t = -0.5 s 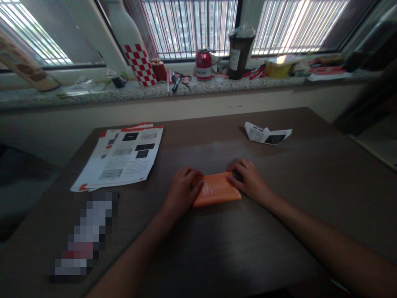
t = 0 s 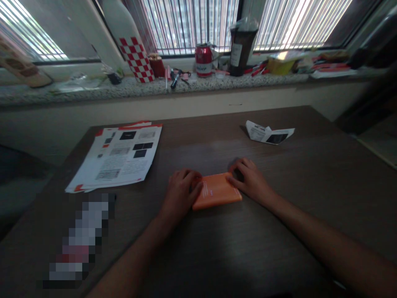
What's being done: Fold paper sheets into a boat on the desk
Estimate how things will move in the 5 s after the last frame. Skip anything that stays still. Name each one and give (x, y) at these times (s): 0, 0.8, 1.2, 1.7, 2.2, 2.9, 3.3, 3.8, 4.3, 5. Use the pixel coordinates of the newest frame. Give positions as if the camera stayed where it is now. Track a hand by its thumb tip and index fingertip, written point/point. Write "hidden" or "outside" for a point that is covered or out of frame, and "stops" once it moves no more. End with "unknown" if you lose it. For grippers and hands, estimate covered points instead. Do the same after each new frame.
left hand: (200, 182)/(201, 180) (200, 182)/(200, 179) (200, 182)/(200, 180) (200, 182)/(199, 179) (201, 182)/(200, 180) (201, 182)/(200, 179) (201, 182)/(200, 180) (201, 182)/(200, 179) (202, 183)/(208, 180) (216, 194)/(215, 185)

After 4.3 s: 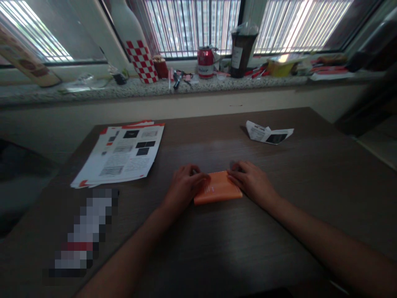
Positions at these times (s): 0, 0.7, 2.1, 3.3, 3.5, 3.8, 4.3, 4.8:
left hand: (202, 181)/(209, 178) (216, 191)/(215, 183) (216, 197)/(218, 179) (213, 200)/(217, 180) (206, 204)/(213, 185) (205, 207)/(210, 185) (210, 202)/(212, 191) (214, 205)/(219, 183)
right hand: (229, 177)/(227, 176) (230, 177)/(226, 176) (220, 197)/(219, 175) (232, 198)/(227, 173) (232, 198)/(226, 173) (232, 193)/(225, 171) (230, 194)/(223, 182) (224, 173)/(224, 173)

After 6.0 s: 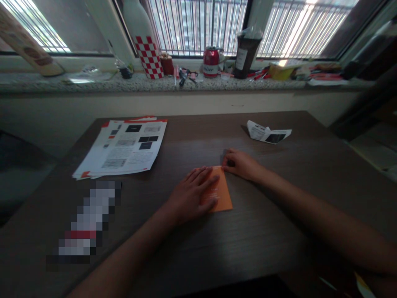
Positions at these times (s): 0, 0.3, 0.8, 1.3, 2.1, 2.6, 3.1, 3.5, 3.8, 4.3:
orange-red paper sheet: (216, 189) (217, 188) (217, 188) (216, 188) (212, 180) (215, 184) (215, 185) (218, 183) (218, 174) (212, 170)
left hand: (215, 199)/(219, 177) (215, 199)/(218, 178) (214, 199)/(218, 177) (214, 199)/(219, 176) (202, 183)/(205, 175) (210, 191)/(214, 176) (210, 193)/(213, 175) (210, 192)/(214, 176) (214, 191)/(212, 174) (211, 189)/(211, 177)
right hand: (223, 167)/(224, 168) (225, 178)/(227, 176) (231, 198)/(232, 195) (232, 207)/(234, 203) (224, 190)/(216, 173) (221, 185)/(214, 167) (219, 187)/(213, 167) (227, 183)/(223, 163) (228, 181)/(225, 160) (227, 187)/(219, 172)

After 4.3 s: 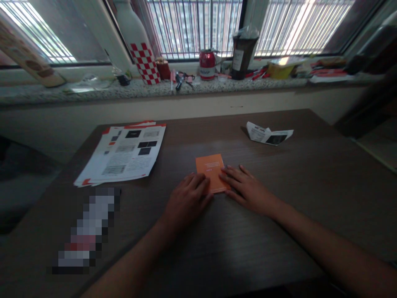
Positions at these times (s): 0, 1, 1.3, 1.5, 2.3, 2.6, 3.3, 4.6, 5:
orange-red paper sheet: (212, 174) (210, 174) (206, 174) (202, 169) (201, 170) (201, 170) (204, 171) (207, 174) (208, 174)
left hand: (211, 194)/(210, 181) (203, 190)/(215, 176) (194, 180)/(196, 176) (190, 179)/(190, 174) (204, 189)/(206, 181) (205, 188)/(207, 181) (204, 191)/(208, 186) (210, 206)/(218, 197) (211, 206)/(219, 197)
right hand: (227, 192)/(219, 176) (227, 194)/(221, 182) (227, 194)/(223, 183) (227, 194)/(223, 183) (228, 193)/(222, 179) (230, 193)/(222, 180) (232, 185)/(227, 181) (219, 168)/(220, 167) (219, 169)/(219, 167)

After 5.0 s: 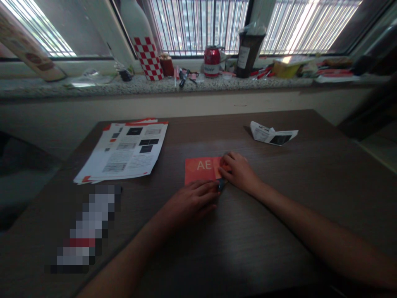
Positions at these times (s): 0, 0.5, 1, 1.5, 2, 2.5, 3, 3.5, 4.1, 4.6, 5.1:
left hand: (214, 206)/(222, 197) (214, 206)/(222, 191) (213, 207)/(223, 192) (214, 208)/(224, 192) (211, 210)/(222, 195) (212, 209)/(223, 196) (213, 211)/(222, 194) stops
right hand: (221, 168)/(222, 166) (220, 168)/(221, 166) (222, 177)/(216, 168) (224, 188)/(215, 180) (225, 188)/(216, 180) (221, 184)/(216, 179) (223, 185)/(215, 179) (224, 191)/(214, 182) stops

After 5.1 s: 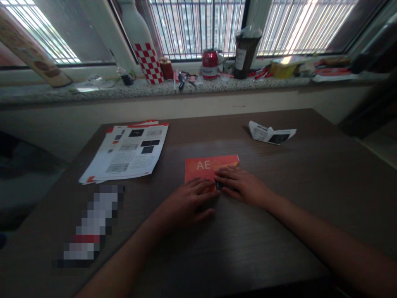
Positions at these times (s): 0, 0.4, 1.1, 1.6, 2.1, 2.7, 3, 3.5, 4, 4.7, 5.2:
left hand: (211, 212)/(221, 195) (211, 210)/(221, 195) (213, 212)/(223, 195) (214, 210)/(222, 187) (215, 205)/(221, 189) (219, 194)/(217, 171) stops
right hand: (223, 191)/(213, 180) (223, 191)/(213, 180) (225, 189)/(215, 181) (224, 189)/(216, 178) (224, 189)/(217, 179) (223, 189)/(216, 180) (223, 187)/(216, 181) (224, 190)/(226, 191) (232, 169)/(234, 171) (238, 159)/(240, 162) (236, 174)/(229, 165)

